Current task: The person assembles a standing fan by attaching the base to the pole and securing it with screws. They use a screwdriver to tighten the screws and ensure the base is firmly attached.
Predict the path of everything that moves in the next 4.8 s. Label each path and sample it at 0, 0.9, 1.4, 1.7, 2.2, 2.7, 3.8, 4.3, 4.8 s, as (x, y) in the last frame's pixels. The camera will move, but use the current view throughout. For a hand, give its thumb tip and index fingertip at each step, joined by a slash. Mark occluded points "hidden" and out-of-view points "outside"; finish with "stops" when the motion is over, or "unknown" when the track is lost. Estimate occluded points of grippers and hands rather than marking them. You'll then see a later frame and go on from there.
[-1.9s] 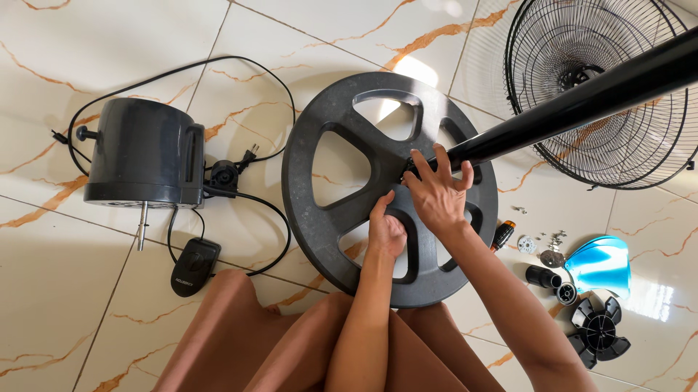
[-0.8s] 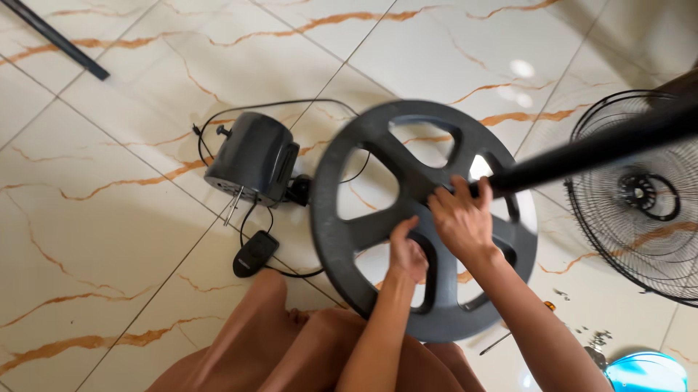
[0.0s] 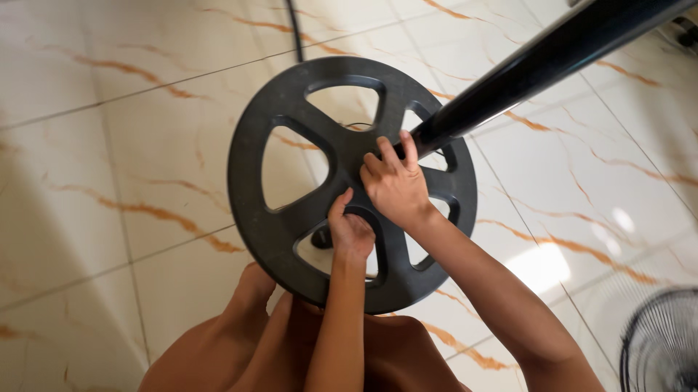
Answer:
black round fan base with pole: (356, 174) (362, 186) (441, 245) (460, 293) (459, 327) stops
left hand: (347, 191)/(362, 184) (351, 196)/(367, 193) (422, 250)/(440, 252) (445, 302)/(458, 317) (446, 337)/(458, 341) (436, 346)/(448, 350) stops
right hand: (374, 175)/(375, 174) (368, 180)/(369, 179) (445, 238)/(445, 236) (481, 291)/(480, 276) (462, 346)/(473, 330) (450, 354)/(461, 341) (443, 348)/(454, 337) (442, 350)/(458, 338) (443, 348)/(460, 336)

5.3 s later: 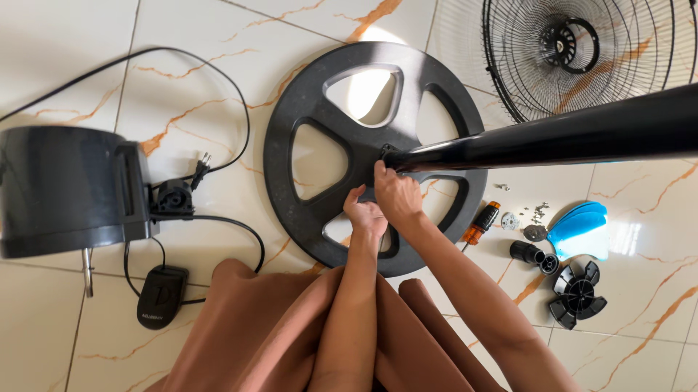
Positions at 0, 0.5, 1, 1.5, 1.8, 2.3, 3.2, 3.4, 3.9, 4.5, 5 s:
left hand: (361, 186)/(389, 183) (367, 184)/(389, 175) (375, 181)/(388, 173) (375, 183)/(385, 178) (375, 181)/(384, 175) (373, 178)/(394, 172) (376, 179)/(394, 173) (374, 179)/(392, 173) (375, 179)/(392, 173) (370, 188)/(363, 180) (371, 174)/(368, 162)
right hand: (383, 180)/(383, 169) (387, 176)/(390, 165) (389, 174)/(394, 163) (383, 173)/(393, 167) (385, 176)/(392, 169) (383, 168)/(386, 156) (391, 167)/(394, 166) (390, 167)/(394, 167) (390, 167)/(394, 164) (392, 161)/(394, 162) (371, 169)/(375, 163)

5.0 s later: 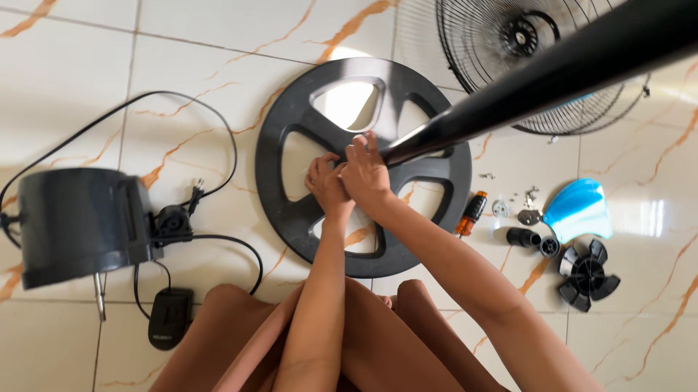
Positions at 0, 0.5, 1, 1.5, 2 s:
left hand: (355, 177)/(351, 167) (368, 172)/(369, 169) (363, 173)/(365, 170) stops
right hand: (354, 173)/(357, 168) (378, 197)/(379, 175) (365, 196)/(367, 175) (359, 197)/(363, 177) (354, 200)/(360, 175)

